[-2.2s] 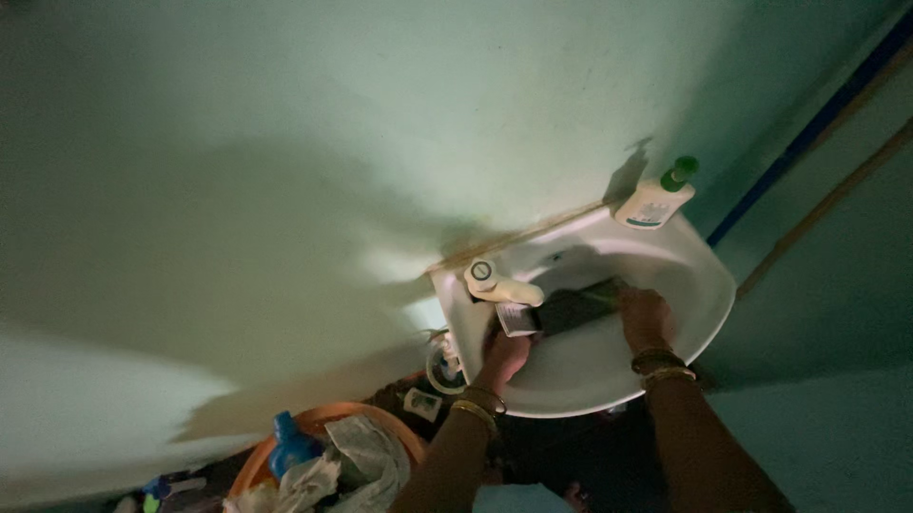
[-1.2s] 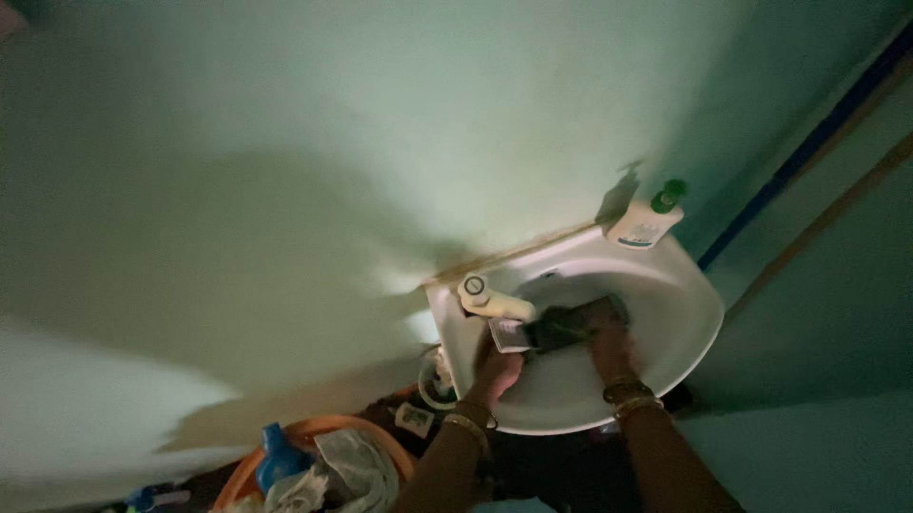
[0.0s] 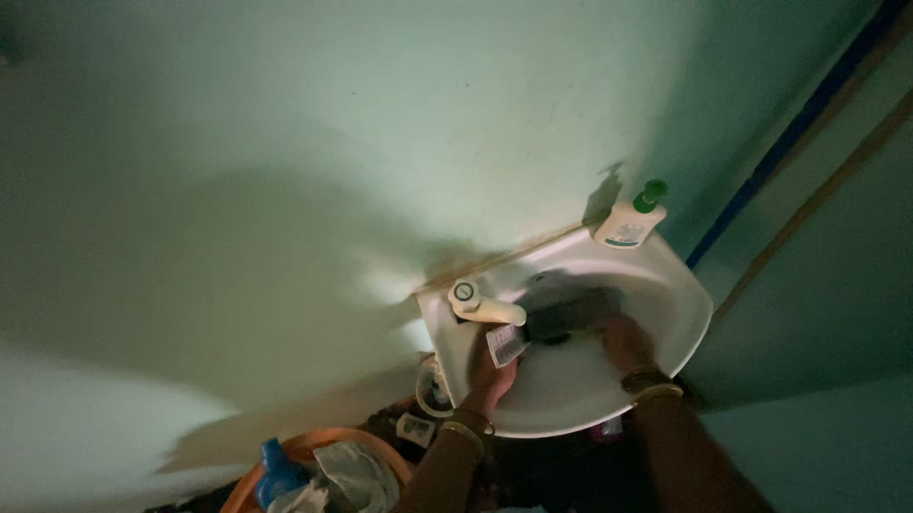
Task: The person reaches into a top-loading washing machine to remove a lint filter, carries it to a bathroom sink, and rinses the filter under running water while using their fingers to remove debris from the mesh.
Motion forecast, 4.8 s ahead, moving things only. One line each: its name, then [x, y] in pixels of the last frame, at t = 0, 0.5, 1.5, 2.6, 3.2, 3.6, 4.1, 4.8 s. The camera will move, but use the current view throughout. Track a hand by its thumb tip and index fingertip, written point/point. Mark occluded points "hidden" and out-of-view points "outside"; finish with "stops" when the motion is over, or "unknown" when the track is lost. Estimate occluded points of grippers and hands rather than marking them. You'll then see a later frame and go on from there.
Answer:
green toothbrush: [591, 331] [596, 321] [594, 309] [556, 322] [556, 323] [581, 315] [614, 306] [546, 330]
right hand: [600, 330]/[591, 325] [614, 321]/[614, 319] [612, 306]/[616, 307] [565, 328]/[562, 314] [571, 329]/[571, 326] [586, 330]/[588, 319] [620, 323]/[627, 316] [570, 333]/[568, 327]

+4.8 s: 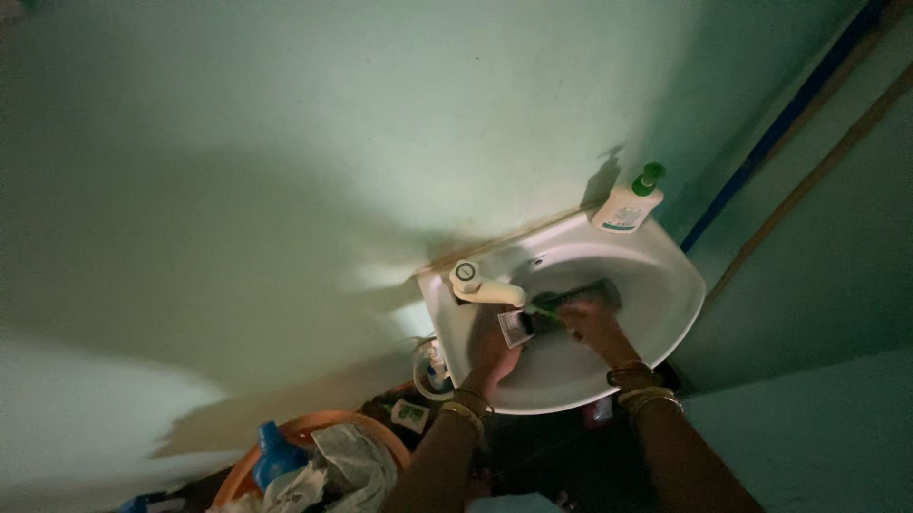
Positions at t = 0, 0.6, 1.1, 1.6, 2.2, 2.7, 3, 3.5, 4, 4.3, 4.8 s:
green toothbrush: [546, 312] [540, 316] [547, 317] [552, 323] [568, 305] [542, 301] [544, 305] [544, 306] [551, 297] [552, 304] [547, 306]
left hand: [520, 339]/[522, 320] [523, 329]/[520, 309] [515, 329]/[514, 312] [519, 330]/[517, 305] [522, 337]/[521, 322] [520, 355]/[528, 348] [518, 348]/[529, 342] [522, 342]/[527, 337] [528, 344]/[532, 342] [532, 343]/[531, 337] [531, 345]/[529, 345]
right hand: [570, 314]/[568, 309] [562, 315]/[560, 306] [565, 313]/[560, 308] [572, 318]/[568, 313] [572, 309]/[571, 300] [556, 313]/[559, 302] [549, 315]/[559, 306] [545, 319]/[553, 310] stops

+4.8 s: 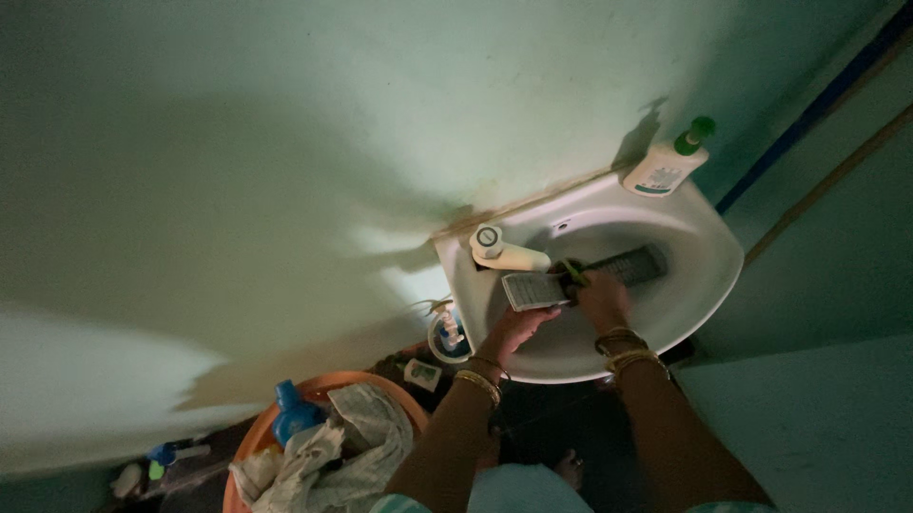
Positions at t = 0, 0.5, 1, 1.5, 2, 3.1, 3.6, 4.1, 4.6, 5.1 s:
right hand: [573, 289]/[580, 281] [571, 285]/[578, 279] [565, 277]/[573, 275] [571, 283]/[574, 279] [570, 283]/[575, 287] [557, 278]/[563, 276] [569, 283]/[572, 271] stops

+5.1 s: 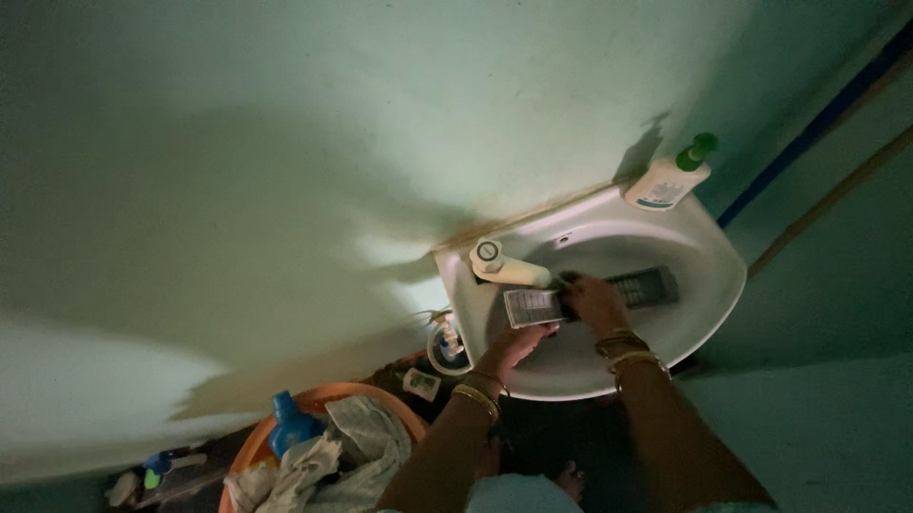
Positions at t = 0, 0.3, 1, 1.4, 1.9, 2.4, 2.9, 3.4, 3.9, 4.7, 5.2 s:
grey hinged mesh lint filter: [569, 301] [569, 299] [569, 294] [570, 300] [553, 308] [555, 310] [557, 311] [559, 311] [555, 314] [569, 324] [569, 325]
green toothbrush: [562, 284] [561, 278] [559, 294] [558, 304] [529, 297] [528, 297] [542, 300] [549, 302] [539, 306] [550, 316] [541, 309]
left hand: [551, 326]/[552, 325] [545, 324]/[554, 320] [541, 321]/[544, 304] [548, 317]/[536, 294] [538, 323]/[530, 299] [539, 322]/[541, 311] [538, 326]/[532, 308] [538, 329]/[533, 305] [544, 328]/[538, 299] [549, 328]/[537, 301] [548, 328]/[542, 309]
right hand: [564, 294]/[571, 293] [564, 290]/[571, 285] [588, 282]/[593, 283] [583, 320]/[567, 308] [545, 307]/[540, 304] [541, 300]/[547, 298] [564, 304]/[567, 299] [563, 305]/[562, 304] [562, 303]/[556, 305] [574, 314]/[572, 311] [571, 312]/[566, 309]

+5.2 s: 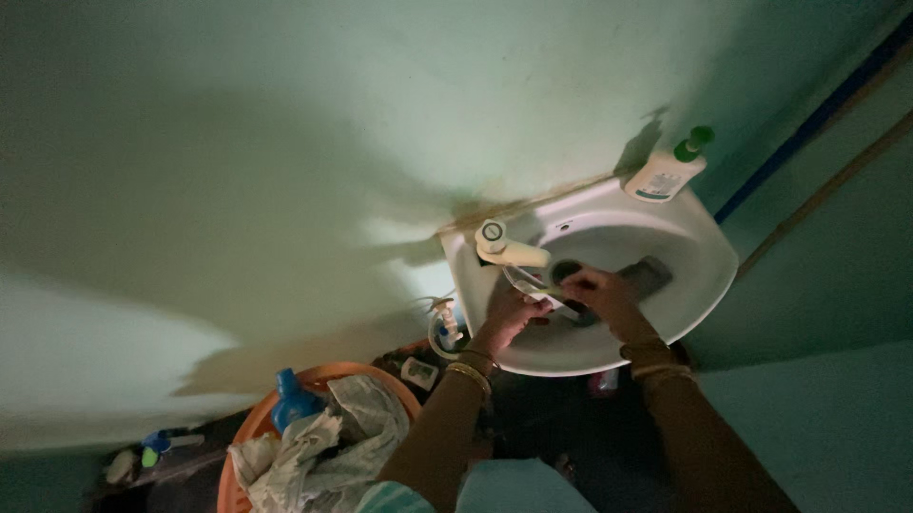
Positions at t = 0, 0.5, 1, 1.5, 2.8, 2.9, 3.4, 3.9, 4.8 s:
green toothbrush: [542, 288] [540, 294] [543, 287] [554, 298] [573, 285] [586, 281] [607, 267] [598, 284] [571, 292]
left hand: [548, 306]/[543, 289] [547, 308]/[540, 286] [541, 303]/[533, 281] [539, 302]/[537, 285] [553, 299]/[542, 271] [561, 303]/[546, 280] [554, 300]/[551, 285] [569, 298]/[568, 279] [542, 312]/[553, 303]
right hand: [570, 291]/[566, 288] [561, 290]/[558, 291] [560, 284]/[560, 281] [571, 298]/[568, 299] [585, 297]/[588, 296] [589, 289]/[593, 288] [603, 324]/[600, 298] [592, 312]/[586, 312] [578, 303]/[574, 297]

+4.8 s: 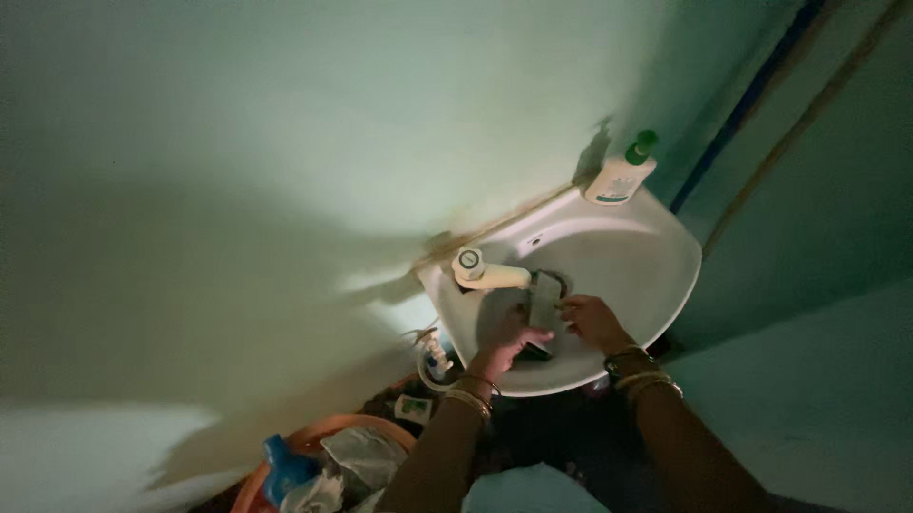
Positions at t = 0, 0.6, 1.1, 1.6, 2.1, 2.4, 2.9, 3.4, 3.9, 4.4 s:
green toothbrush: [556, 304] [561, 301] [554, 306] [552, 299] [552, 294] [553, 293] [566, 292] [573, 286] [588, 281] [588, 273]
left hand: [534, 330]/[542, 319] [531, 310]/[532, 296] [529, 321]/[529, 297] [524, 323]/[522, 305] [527, 323]/[525, 310] [528, 316]/[518, 300] [524, 310]/[531, 298] [520, 309]/[527, 293] [519, 309]/[521, 296] [517, 310]/[519, 294]
right hand: [565, 314]/[560, 308] [571, 306]/[559, 302] [567, 312]/[561, 307] [566, 304]/[557, 296] [565, 297]/[558, 291] [567, 292]/[559, 286] [571, 296]/[565, 293] [581, 296]/[570, 287] [591, 280]/[583, 279] [605, 283]/[598, 282]

